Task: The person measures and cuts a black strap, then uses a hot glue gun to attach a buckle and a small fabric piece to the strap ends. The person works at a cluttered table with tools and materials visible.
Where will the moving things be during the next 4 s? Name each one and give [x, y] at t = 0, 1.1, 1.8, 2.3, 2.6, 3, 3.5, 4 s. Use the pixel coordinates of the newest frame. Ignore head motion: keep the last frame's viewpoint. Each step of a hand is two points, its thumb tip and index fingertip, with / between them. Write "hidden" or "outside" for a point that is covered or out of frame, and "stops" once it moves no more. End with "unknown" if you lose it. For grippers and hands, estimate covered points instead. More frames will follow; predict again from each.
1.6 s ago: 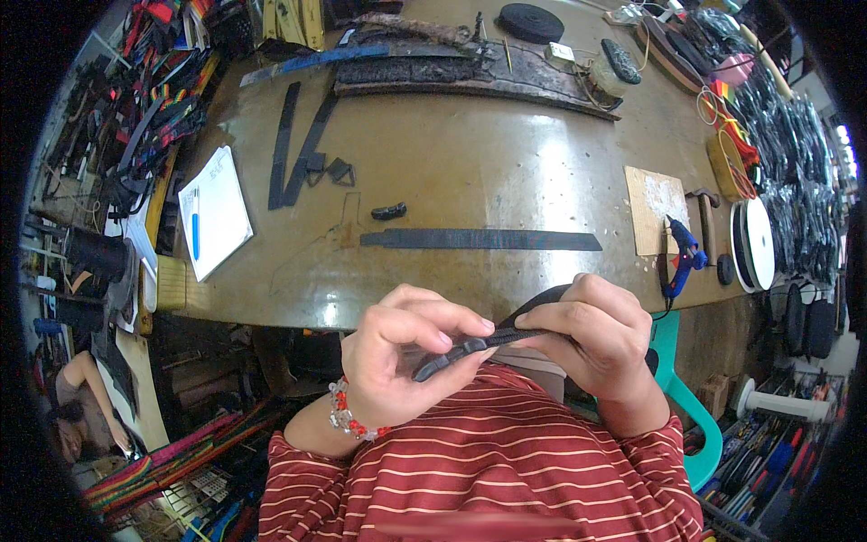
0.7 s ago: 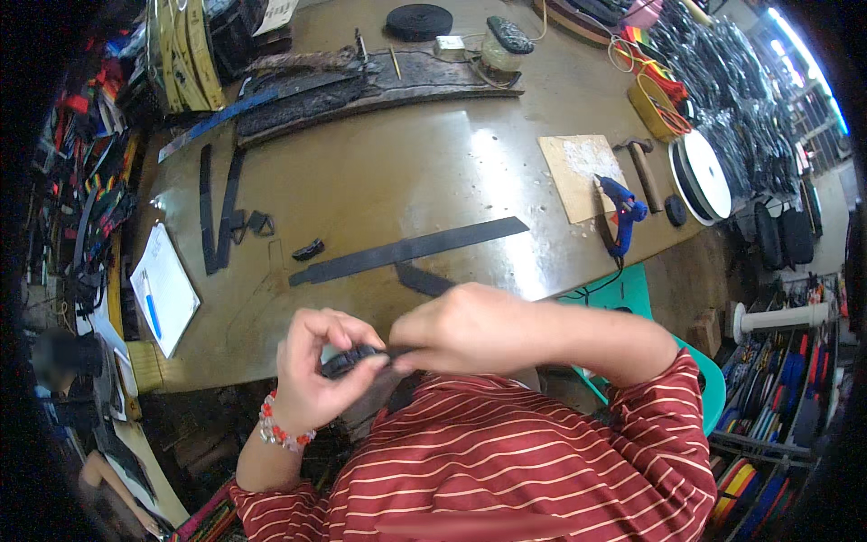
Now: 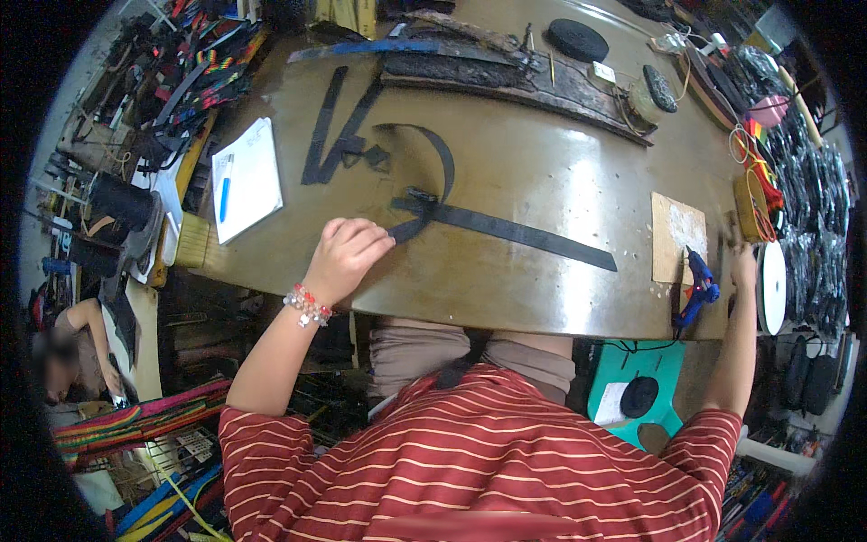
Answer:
black strap with buckle: [446, 163] [454, 145] [480, 143] [507, 149] [494, 146] stops
black strap with narrow end: [512, 230] [512, 230] [512, 230] [512, 230] [506, 227] [524, 273] [569, 301] [555, 317]
black plastic buckle: [421, 196] [421, 196] [421, 196] [421, 196] [403, 170] [418, 193] [475, 223] [513, 257]
wooden-handled hammer: [736, 236] [406, 222] [619, 214] stops
left hand: [377, 254]/[389, 244] [377, 238]/[363, 229] [416, 144]/[438, 119] [411, 125]/[409, 118] [410, 179]/[402, 166] [427, 203]/[429, 192] [470, 230]/[473, 212] [504, 267]/[500, 252]
right hand: [735, 244]/[740, 245] [427, 258]/[418, 205] [520, 204]/[525, 131] [610, 155]/[606, 143] [416, 215]/[427, 199] [480, 246]/[493, 244] [510, 259]/[522, 257] [639, 283]/[653, 281]

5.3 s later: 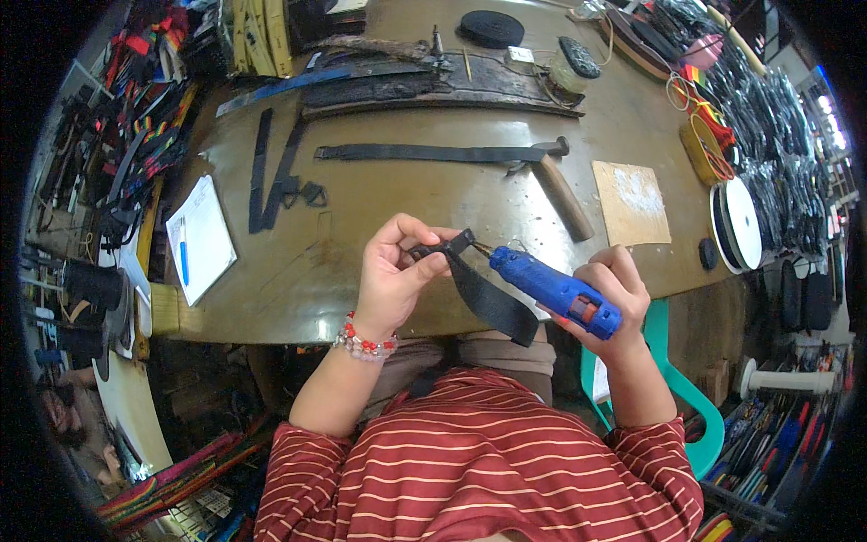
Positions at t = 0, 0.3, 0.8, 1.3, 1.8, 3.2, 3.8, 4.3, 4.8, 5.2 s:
black strap with narrow end: [488, 301] [506, 305] [520, 302] [518, 299] [547, 259] [534, 261] [410, 244] [392, 242] stops
black plastic buckle: [427, 252] [430, 254] [445, 273] [427, 336] [429, 357] [439, 344] hidden hidden [320, 268] [321, 268]
wooden-handled hammer: [559, 191] [559, 191] [559, 191] [559, 191] [559, 191] [559, 191] [550, 179] [614, 168] [366, 266] [360, 272]
blue hot glue gun: [553, 289] [664, 186] [661, 207] stops
left hand: [442, 260]/[426, 242] [452, 264]/[433, 244] [475, 282]/[459, 262] [463, 340]/[421, 323] [463, 356]/[427, 341] [458, 359]/[456, 326] [305, 257]/[310, 247] [320, 274]/[315, 262] [323, 271]/[314, 248] [324, 274]/[315, 250]
right hand: [546, 306]/[572, 284] [647, 193]/[655, 195] [526, 316]/[526, 282] [497, 333]/[506, 310] [505, 345]/[511, 319] [497, 366]/[486, 336] [561, 213]/[551, 197] [617, 182]/[617, 153] [390, 293]/[367, 253] [384, 297]/[360, 258]

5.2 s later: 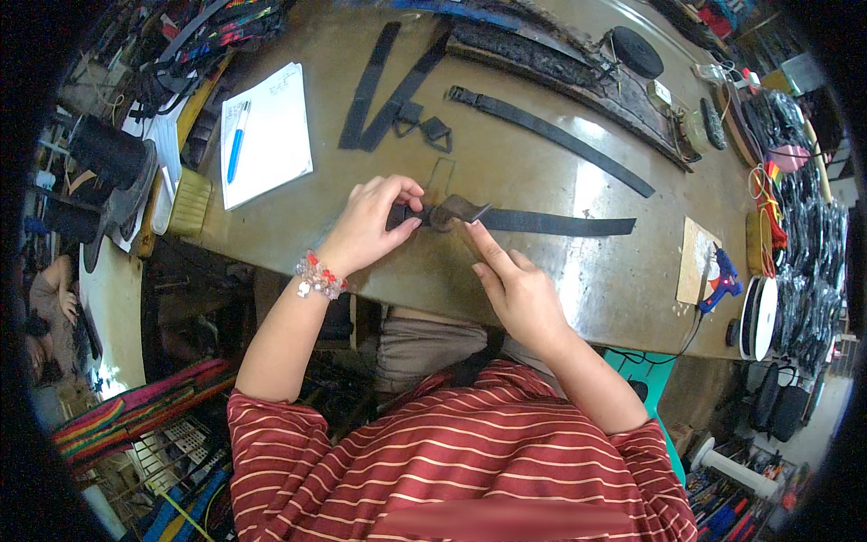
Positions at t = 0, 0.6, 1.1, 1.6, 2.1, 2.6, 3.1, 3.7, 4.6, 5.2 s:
black strap with buckle: [555, 134] [555, 134] [555, 134] [555, 134] [555, 134] [558, 142] [508, 124] [295, 97] [295, 111] [295, 111]
black strap with narrow end: [526, 221] [523, 214] [521, 214] [595, 238] [560, 126] [559, 134] [514, 117] [292, 96] [290, 110] [290, 110]
black plastic buckle: [404, 214] [401, 216] [398, 214] [463, 219] hidden hidden hidden hidden [256, 209] [256, 209]
wooden-handled hammer: [474, 240] [474, 230] [465, 230] [659, 262] [674, 201] stops
wide black webbing strip: hidden hidden hidden hidden hidden hidden hidden hidden [581, 243] [545, 265]
wide black webbing strip: hidden hidden hidden hidden hidden hidden hidden hidden [629, 263] [569, 279]
left hand: [412, 223]/[414, 194] [393, 226]/[390, 216] [396, 227]/[390, 215] [454, 220]/[465, 206] [463, 83]/[458, 80] [493, 121]/[492, 98] [307, 197]/[308, 184] [240, 161]/[229, 155] [530, 324]/[563, 328] [421, 250]/[443, 229]
right hand: [480, 273]/[473, 224] [482, 266]/[481, 210] [476, 270]/[465, 220] [641, 265]/[658, 239] [626, 171]/[629, 153] [618, 185]/[622, 171] [690, 115]/[693, 87] [686, 509]/[677, 499] [647, 246]/[578, 193] [634, 297]/[649, 275]

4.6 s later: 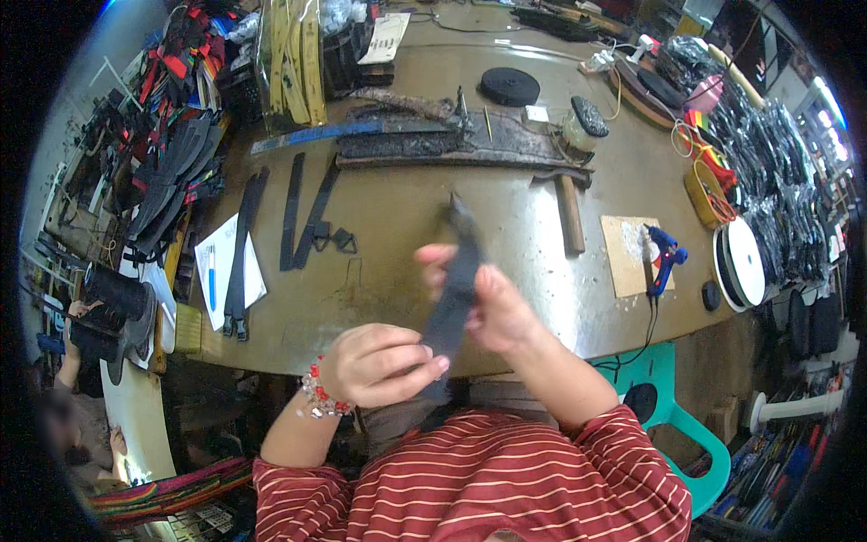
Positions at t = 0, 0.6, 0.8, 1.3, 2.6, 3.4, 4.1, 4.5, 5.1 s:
blue hot glue gun: [665, 257] [665, 257] [665, 257] [665, 257] [665, 257] [669, 241] [555, 292] [532, 295] [548, 317]
wide black webbing strip: [455, 291] [470, 315] [474, 315] [505, 272] [473, 297] stops
wide black webbing strip: [452, 298] [471, 321] [475, 321] [471, 332] stops
black fabric tab with triangular ring: [344, 241] [344, 241] [344, 241] [344, 241] [345, 240] [378, 229] [452, 271] [462, 283] [490, 292]
left hand: [421, 368]/[438, 364] [356, 334]/[367, 314] [459, 339]/[465, 304] [516, 292]/[525, 248] [345, 232]/[330, 231] [375, 231]/[368, 228] [441, 271]/[446, 270] [451, 283]/[454, 281] [471, 286]/[475, 286]
right hand: [485, 275]/[428, 256] [574, 313]/[580, 287] [569, 319]/[567, 291] [603, 290]/[611, 260] [505, 345]/[517, 295] [661, 245]/[674, 243] [549, 319]/[566, 305] [526, 317]/[550, 303] [560, 336]/[578, 319]

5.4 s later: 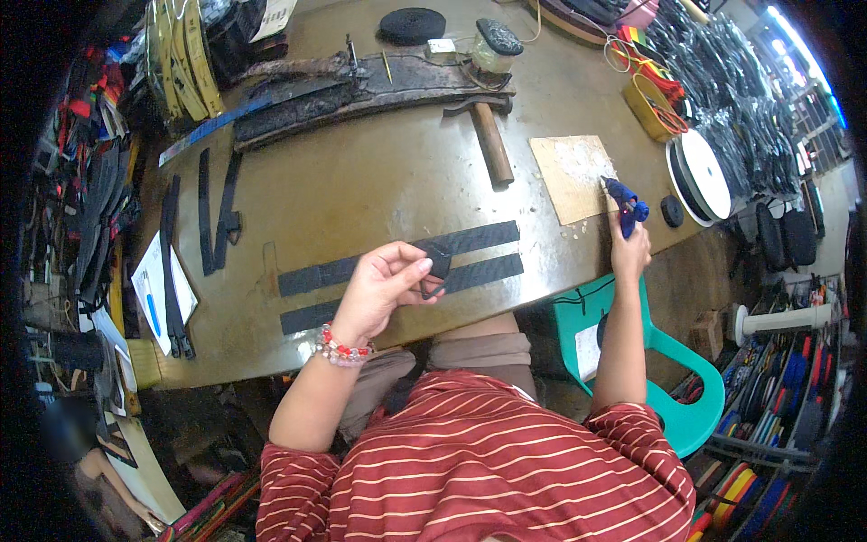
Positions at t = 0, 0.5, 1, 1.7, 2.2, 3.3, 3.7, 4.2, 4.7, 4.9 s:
blue hot glue gun: [626, 203] [625, 209] [625, 209] [625, 209] [625, 209] [625, 209] [640, 172] [511, 269] stops
black fabric tab with triangular ring: [433, 264] [380, 319] [370, 302] [351, 308] [351, 308] [342, 309] stops
black fabric tab with triangular ring: [232, 226] [232, 226] [232, 226] [232, 226] [275, 225] [470, 317] [458, 293] [418, 255] stops
left hand: [422, 262]/[424, 265] [380, 331]/[375, 338] [364, 316]/[361, 300] [295, 240]/[283, 228] [276, 218]/[275, 224] [460, 301]/[470, 301] [460, 284]/[466, 264] [423, 258]/[429, 240] stops
right hand: [612, 218]/[631, 225] [398, 318]/[395, 327] [396, 308]/[392, 300] [399, 323]/[376, 306] [396, 325]/[373, 306] [569, 261]/[588, 246] [626, 182]/[644, 186] [508, 287]/[535, 272] stops

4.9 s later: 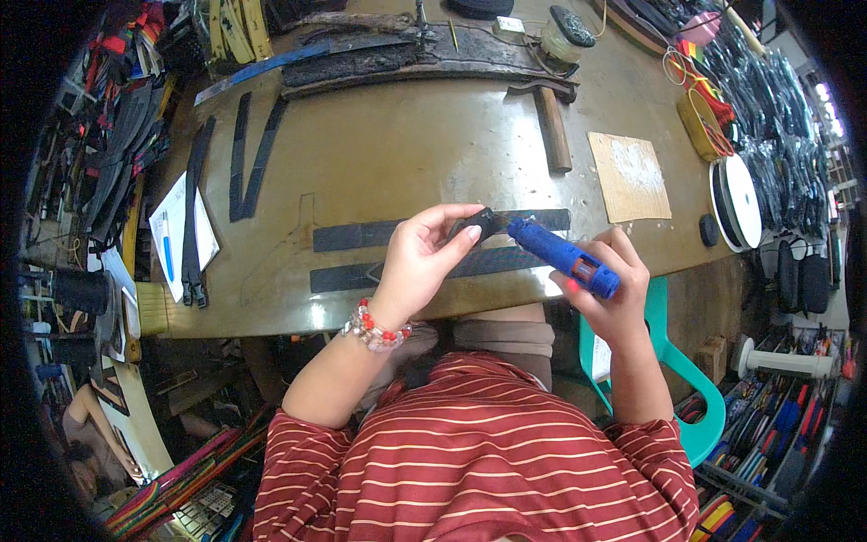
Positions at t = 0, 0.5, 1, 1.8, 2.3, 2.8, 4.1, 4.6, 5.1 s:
blue hot glue gun: [562, 256] [563, 253] [563, 249] [665, 214] stops
black fabric tab with triangular ring: [477, 225] [478, 225] [478, 222] [502, 242] [425, 259] [311, 222] [402, 230] [412, 230] [411, 232]
left hand: [477, 235]/[480, 212] [477, 235]/[478, 213] [474, 229]/[478, 207] [491, 250]/[487, 243] [433, 274]/[422, 276] [324, 236]/[316, 231] [388, 247]/[387, 237] [399, 248]/[398, 239] [402, 249]/[399, 239]
right hand: [557, 279]/[583, 268] [558, 276]/[586, 266] [558, 274]/[577, 254] [578, 251]/[586, 241] [439, 260]/[437, 262] [404, 240]/[404, 228] [440, 229]/[438, 221] [436, 231]/[434, 223] [442, 238]/[429, 227]

